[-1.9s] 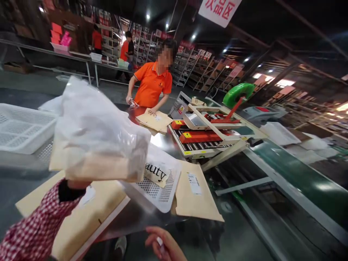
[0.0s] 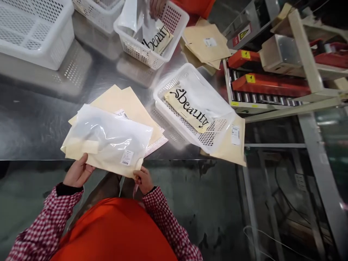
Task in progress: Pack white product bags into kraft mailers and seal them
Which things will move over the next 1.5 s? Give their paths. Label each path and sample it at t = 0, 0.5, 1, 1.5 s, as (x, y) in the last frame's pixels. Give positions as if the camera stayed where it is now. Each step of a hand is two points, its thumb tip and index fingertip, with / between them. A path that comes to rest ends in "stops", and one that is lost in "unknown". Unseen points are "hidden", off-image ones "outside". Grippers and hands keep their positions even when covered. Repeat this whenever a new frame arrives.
white product bag with yellow band: (108, 140) (108, 140) (114, 147) (166, 167)
kraft mailer with shipping label: (133, 112) (133, 112) (133, 112) (124, 130)
left hand: (88, 152)/(88, 143) (88, 152)/(89, 142) (108, 156)/(111, 148) (133, 160)/(132, 154)
right hand: (134, 172)/(134, 172) (134, 171)/(131, 169) (112, 156)/(118, 127) (170, 156)/(177, 138)

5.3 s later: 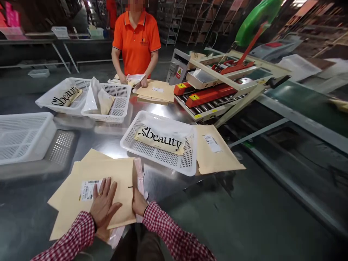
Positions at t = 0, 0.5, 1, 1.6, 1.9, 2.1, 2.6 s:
kraft mailer with shipping label: (98, 196) (100, 192) (104, 195) (102, 194) (102, 201) stops
white adhesive backing strip: hidden hidden hidden (154, 179) outside outside hidden
left hand: (118, 200)/(115, 183) (124, 195)/(122, 179) (136, 194)/(136, 178) (136, 188)/(134, 174) (136, 188)/(134, 175) (135, 187)/(132, 174) (134, 179)/(130, 170)

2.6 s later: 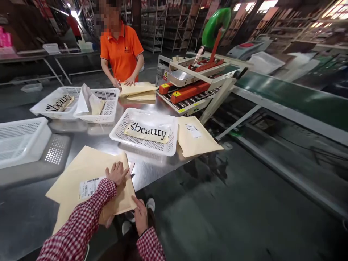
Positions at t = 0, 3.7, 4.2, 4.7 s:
white product bag with yellow band: (148, 128) (123, 191) (136, 187) (140, 184)
kraft mailer with shipping label: (95, 191) (183, 136) stops
kraft mailer with shipping label: (71, 173) (71, 173) (82, 179) (84, 178)
left hand: (126, 170)/(123, 163) (95, 192)/(103, 193) (110, 189)/(111, 186) (107, 186)/(112, 186)
right hand: (133, 207)/(129, 197) (117, 200)/(125, 177) (132, 181)/(131, 174) (117, 183)/(117, 184)

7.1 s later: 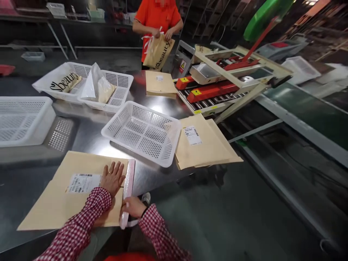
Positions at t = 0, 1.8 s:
kraft mailer with shipping label: (82, 190) (74, 201)
left hand: (122, 174)/(123, 164) (115, 164)/(108, 158)

